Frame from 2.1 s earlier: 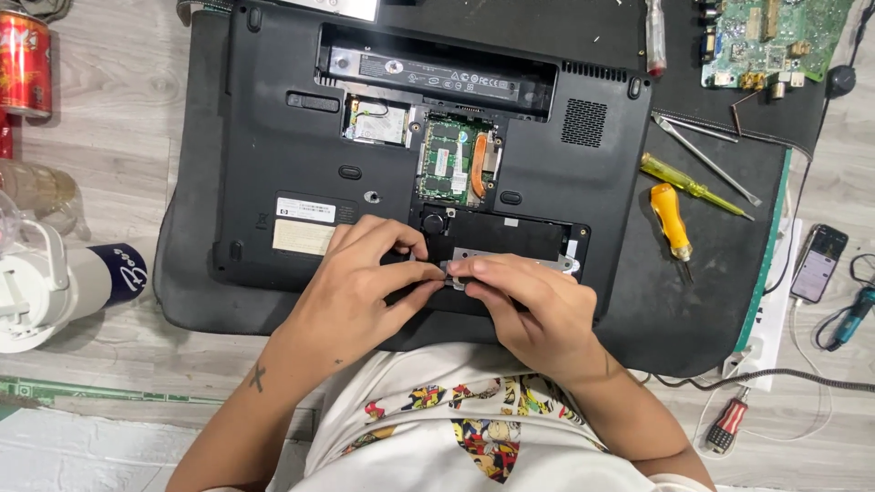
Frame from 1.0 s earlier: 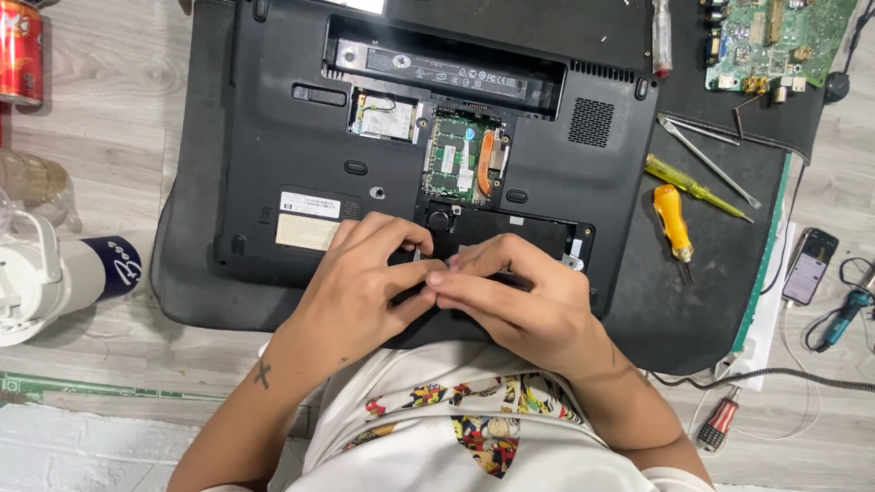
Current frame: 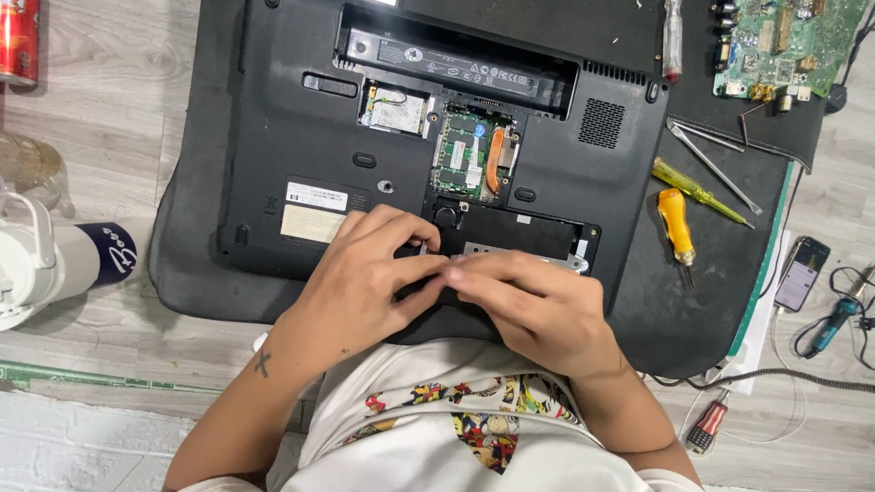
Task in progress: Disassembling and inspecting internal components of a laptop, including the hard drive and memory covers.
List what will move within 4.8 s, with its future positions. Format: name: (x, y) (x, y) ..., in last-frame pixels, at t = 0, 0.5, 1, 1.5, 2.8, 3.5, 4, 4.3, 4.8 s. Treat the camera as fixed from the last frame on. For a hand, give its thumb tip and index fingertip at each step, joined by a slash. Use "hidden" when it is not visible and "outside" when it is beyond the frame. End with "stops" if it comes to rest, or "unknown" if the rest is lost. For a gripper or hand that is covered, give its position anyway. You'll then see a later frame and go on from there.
blue-capped precision screwdriver: hidden hidden hidden hidden hidden (659, 272) (625, 273) (638, 273) (610, 278)
perforated metal hard drive bracket: (511, 257) (510, 276) (507, 270) (514, 270) (480, 254) (520, 270) (527, 274) (523, 268) (523, 268)
left hand: (438, 283)/(446, 269) (434, 289)/(440, 273) (467, 286)/(448, 261) (455, 281)/(435, 247) (430, 266)/(433, 257) (452, 259)/(460, 243) (497, 266)/(499, 264) (468, 249)/(480, 241) (476, 275)/(483, 263)
right hand: (465, 293)/(450, 279) (444, 308)/(450, 286) (465, 297)/(447, 278) (453, 303)/(455, 264) (466, 299)/(465, 282) (633, 255)/(633, 235) (607, 244)/(592, 236) (622, 243)/(606, 235) (584, 255)/(577, 247)

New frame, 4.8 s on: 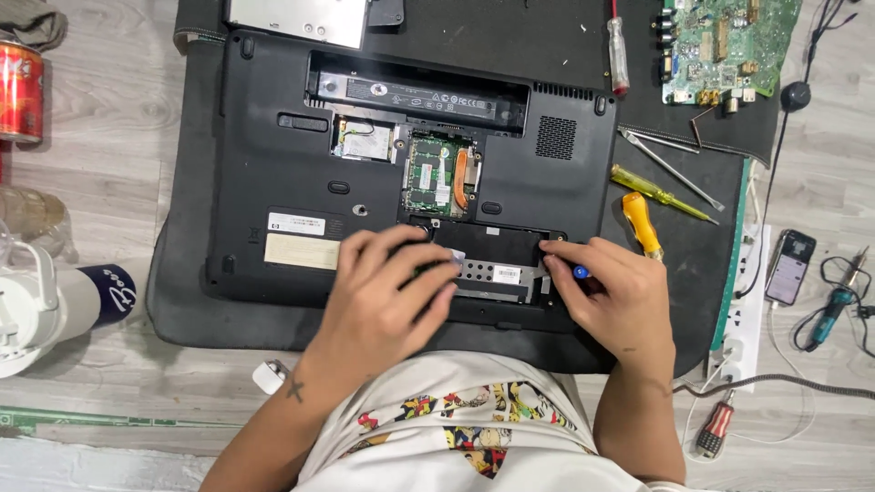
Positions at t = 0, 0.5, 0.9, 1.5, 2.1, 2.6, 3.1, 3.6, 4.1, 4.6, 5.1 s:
black vented hard drive cover: (387, 12) (387, 12) (387, 12) (387, 12) outside (480, 5) (488, 255) (484, 265) (488, 268) (502, 266) (524, 242)
blue-capped precision screwdriver: (580, 273) (592, 263) (591, 243) outside outside (597, 8) (592, 277) (578, 287) (581, 291) (605, 290) (689, 256)
silver optical drive: (297, 18) (297, 18) (297, 18) outside outside outside outside outside stops
left hand: (451, 282)/(457, 271) (447, 318)/(455, 279) (339, 86)/(312, 14) (365, 19)/outside outside outside (366, 32)/outside (380, 109)/(385, 47) (430, 299)/(431, 241) (442, 307)/(451, 229) (448, 258)/(467, 222)
right hand: (553, 255)/(545, 247) (562, 250)/(559, 239) (563, 242)/(567, 230) (445, 3)/(496, 22) (397, 26)/outside (554, 80)/(610, 36) (545, 311)/(597, 290) (538, 324)/(586, 299) (538, 321)/(587, 298) (549, 324)/(600, 302) (617, 285)/(674, 277)

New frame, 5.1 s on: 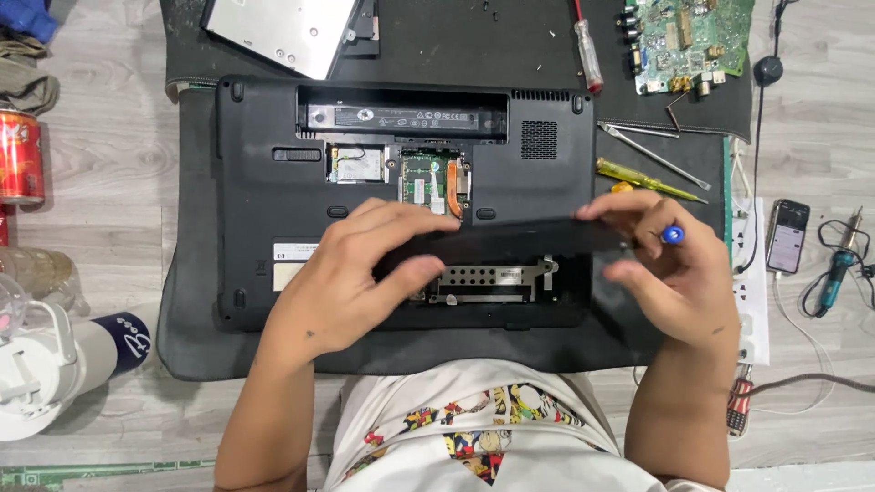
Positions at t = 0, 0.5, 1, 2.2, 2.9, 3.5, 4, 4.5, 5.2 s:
black vented hard drive cover: (506, 242) (481, 240) (519, 242) (476, 266) (475, 265) (508, 270) (493, 267) (476, 266) (473, 266)
blue-capped precision screwdriver: (667, 236) (652, 231) (693, 218) (597, 280) (585, 276) (624, 240) (626, 248) (594, 274) (577, 277)
left hand: (435, 266)/(450, 230) (386, 204)/(398, 270) (402, 263)/(431, 234) (383, 290)/(380, 274) (386, 293)/(385, 277) (406, 292)/(408, 261) (393, 273)/(402, 253) (384, 280)/(393, 267) (405, 281)/(402, 258)
right hand: (603, 273)/(656, 259) (588, 239)/(635, 260) (650, 227)/(666, 241) (545, 317)/(596, 294) (546, 315)/(584, 290) (611, 264)/(624, 265) (589, 304)/(618, 271) (550, 312)/(589, 289) (548, 317)/(584, 289)

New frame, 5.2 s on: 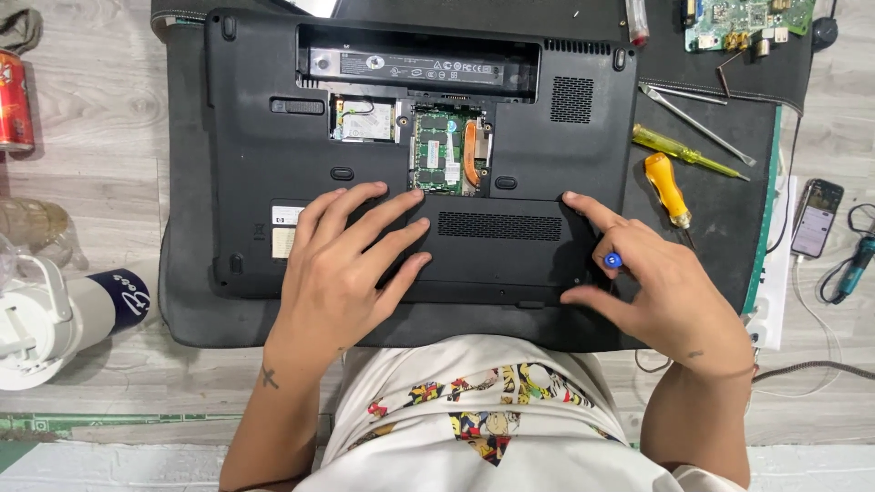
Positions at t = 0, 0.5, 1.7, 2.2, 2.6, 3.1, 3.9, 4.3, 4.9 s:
black vented hard drive cover: (498, 242) (502, 243) (533, 247) stops
blue-capped precision screwdriver: (611, 261) (611, 264) (661, 215) (645, 211) (633, 213) (609, 215) (621, 212) stops
left hand: (422, 254)/(420, 229) (469, 265)/(470, 211) (537, 278)/(541, 208) (532, 274)/(535, 206) (533, 273)/(536, 205) (532, 271)/(534, 204) (531, 273)/(535, 205) (532, 276)/(532, 208) (546, 286)/(537, 205)
right hand: (573, 300)/(619, 276) (574, 295)/(616, 278) (669, 216)/(676, 204) (644, 208)/(657, 200) (617, 209)/(662, 200) (588, 210)/(615, 207) (593, 201)/(624, 195) (601, 201)/(617, 192) (612, 205)/(618, 196)

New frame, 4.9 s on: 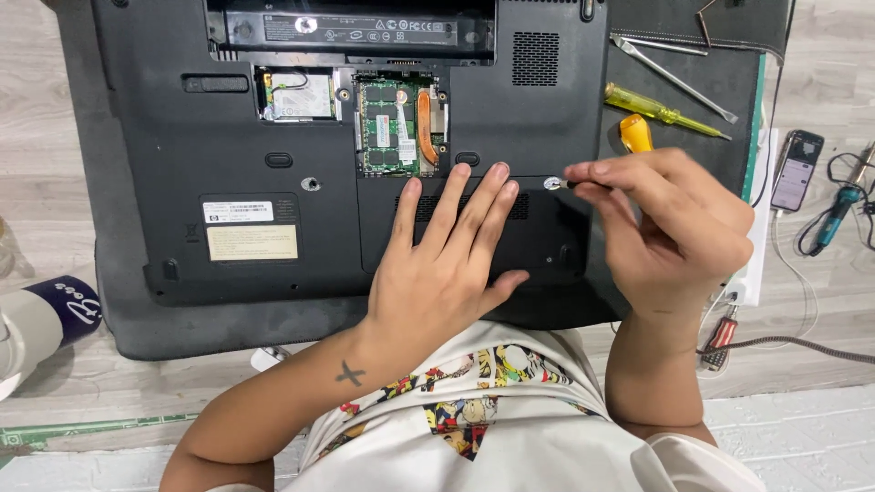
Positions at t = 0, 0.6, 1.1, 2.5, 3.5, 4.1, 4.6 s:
blue-capped precision screwdriver: (599, 184) (594, 177) (630, 196) (579, 269) (583, 272) stops
left hand: (521, 268)/(507, 181) (513, 256)/(507, 178) (506, 251)/(527, 178) (505, 246)/(526, 177) (508, 269)/(491, 181) (442, 317)/(467, 256) (457, 297)/(420, 217)
right hand: (590, 179)/(596, 170) (586, 180)/(590, 153) (627, 174)/(654, 177) (589, 262)/(580, 271) (590, 267)/(602, 278) (593, 262)/(604, 271) (601, 263)/(610, 262)

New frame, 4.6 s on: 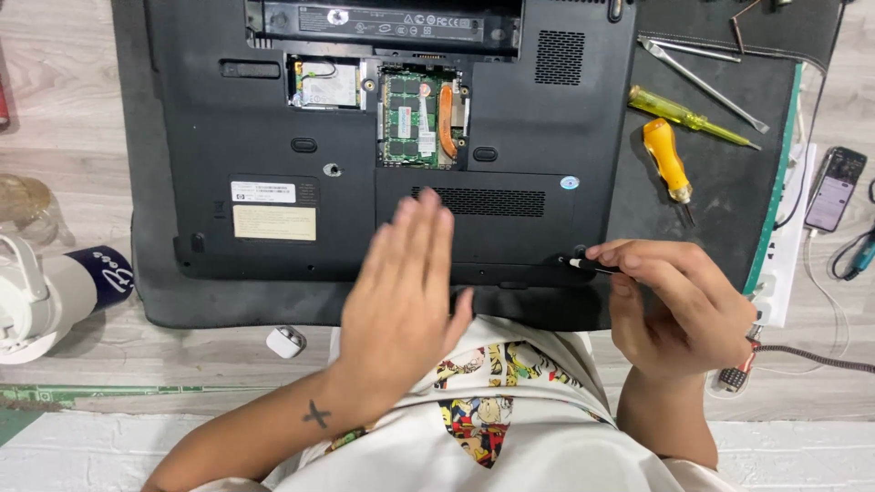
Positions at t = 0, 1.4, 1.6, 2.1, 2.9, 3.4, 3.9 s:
blue-capped precision screwdriver: (603, 268) (646, 185) (645, 181) (638, 182) (618, 194) (631, 184) (626, 187)
left hand: (472, 290)/(441, 208) (484, 282)/(400, 182) (483, 279)/(400, 179) (485, 278)/(403, 182) (540, 274)/(523, 175) (542, 266)/(529, 169) (543, 267)/(527, 172)
right hand: (619, 264)/(628, 263) (646, 175)/(689, 167) (640, 175)/(680, 168) (633, 185)/(665, 157) (606, 197)/(611, 159) (590, 181)/(653, 163) (613, 187)/(632, 168)

